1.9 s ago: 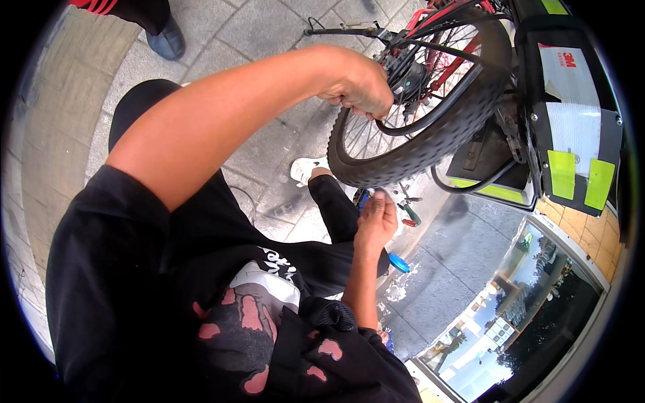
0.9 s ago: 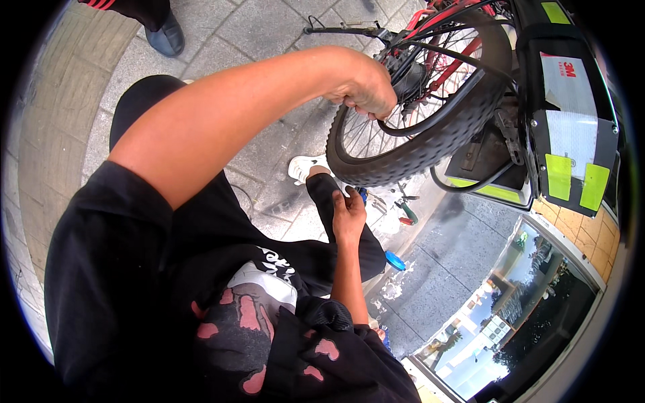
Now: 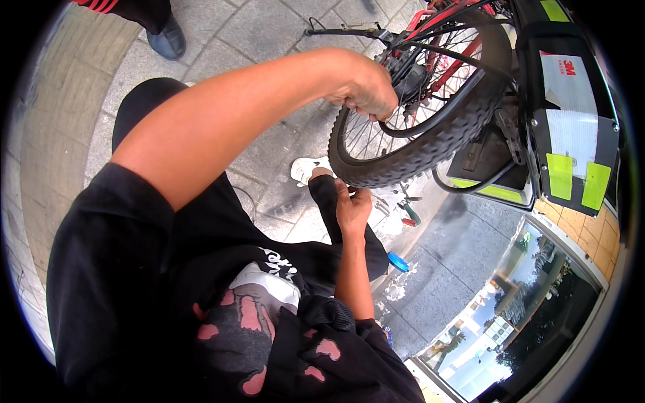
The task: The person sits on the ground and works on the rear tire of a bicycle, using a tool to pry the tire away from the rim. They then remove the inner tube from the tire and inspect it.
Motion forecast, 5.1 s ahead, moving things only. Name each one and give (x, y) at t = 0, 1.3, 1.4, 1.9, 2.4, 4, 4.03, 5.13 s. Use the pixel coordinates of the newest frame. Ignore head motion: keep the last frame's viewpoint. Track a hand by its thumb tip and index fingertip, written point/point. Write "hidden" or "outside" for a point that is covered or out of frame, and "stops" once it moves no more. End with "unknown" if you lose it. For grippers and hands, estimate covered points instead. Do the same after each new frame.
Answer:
right hand: (339, 181)/(349, 179) (362, 198)/(360, 195) (361, 198)/(360, 195) (358, 197)/(360, 193) (356, 195)/(361, 190) (342, 190)/(360, 188) (341, 190)/(360, 188) (426, 188)/(431, 178)

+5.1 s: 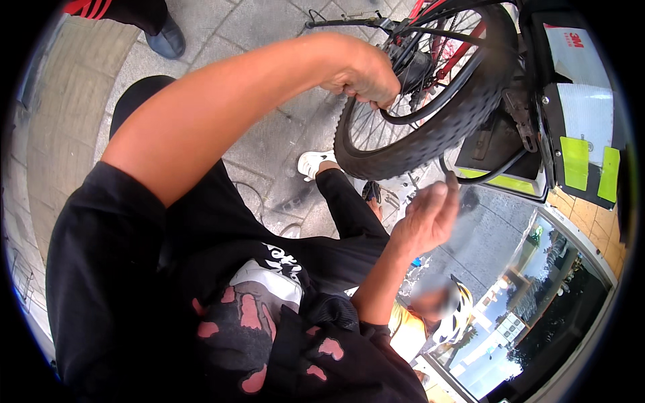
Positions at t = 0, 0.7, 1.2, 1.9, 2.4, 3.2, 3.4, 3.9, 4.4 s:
small round silver spoke wrench: (450, 181) (400, 188) (395, 185) (396, 187) hidden hidden hidden hidden hidden
right hand: (434, 181)/(439, 170) (398, 191)/(395, 184) (395, 188)/(391, 182) (390, 189)/(391, 183) (361, 193)/(380, 185) (394, 178)/(400, 171) (405, 173)/(407, 170) (388, 171)/(398, 181) (406, 165)/(409, 173)

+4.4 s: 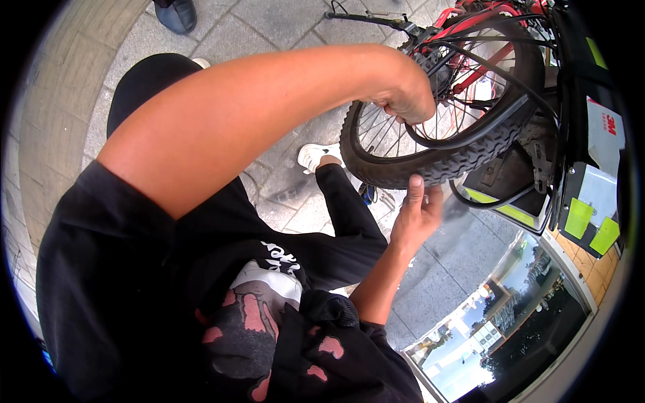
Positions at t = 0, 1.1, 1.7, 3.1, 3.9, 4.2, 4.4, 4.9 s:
bicycle rear wheel with knobby black tire: (443, 106) (443, 106) (443, 106) (442, 107) (442, 108) (441, 107) (442, 106) (417, 109)
left hand: (407, 108)/(401, 118) (406, 111)/(401, 118) (406, 113)/(401, 118) (408, 117)/(398, 115) (409, 115)/(403, 119) (410, 114)/(403, 118) (409, 114)/(402, 117) (358, 82)/(341, 82)
right hand: (416, 177)/(416, 183) (401, 183)/(405, 182) (400, 186)/(403, 181) (405, 186)/(398, 185) (421, 153)/(400, 146) (420, 146)/(390, 139) (398, 142)/(377, 140) (382, 137)/(372, 136)

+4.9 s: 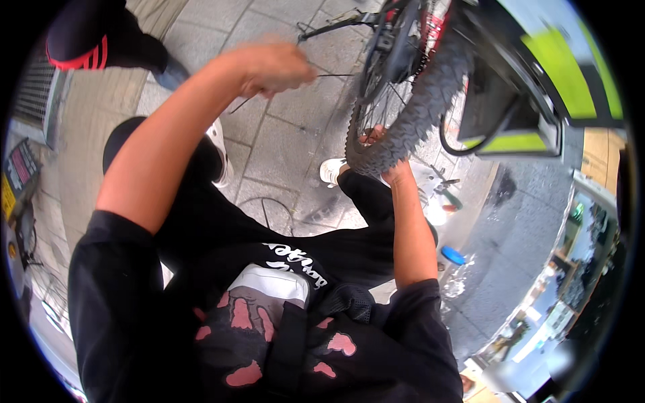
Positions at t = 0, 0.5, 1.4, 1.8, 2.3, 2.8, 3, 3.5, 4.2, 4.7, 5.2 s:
bicycle rear wheel with knobby black tire: (405, 91) (370, 76) (354, 94) (352, 89) (354, 92) (357, 91) (353, 89) (359, 88) (355, 88) (363, 90) (357, 89)
thin dark wire spoke: (302, 78) (298, 149) hidden hidden hidden hidden hidden hidden hidden hidden hidden
small round silver spoke wrench: hidden hidden (382, 132) (376, 129) (379, 126) (381, 123) (379, 122) (379, 121) (374, 118) (379, 117) (377, 122)
left hand: (313, 80)/(301, 87) (325, 105)/(325, 119) (355, 106)/(358, 115) (373, 99)/(367, 113) (372, 108)/(370, 115) (369, 105)/(370, 109) (360, 102)/(364, 103) (373, 101)/(370, 110) (363, 109)/(364, 114) (371, 111)/(368, 117) (367, 108)/(374, 111)
right hand: (381, 129)/(373, 132) (376, 117)/(365, 128) (384, 133)/(376, 130) (381, 132)/(380, 130) (387, 125)/(378, 118) (394, 123)/(384, 114) (391, 123)/(382, 113) (386, 126)/(381, 113) (382, 118)/(375, 117) (391, 118)/(380, 111) (386, 119)/(375, 117)

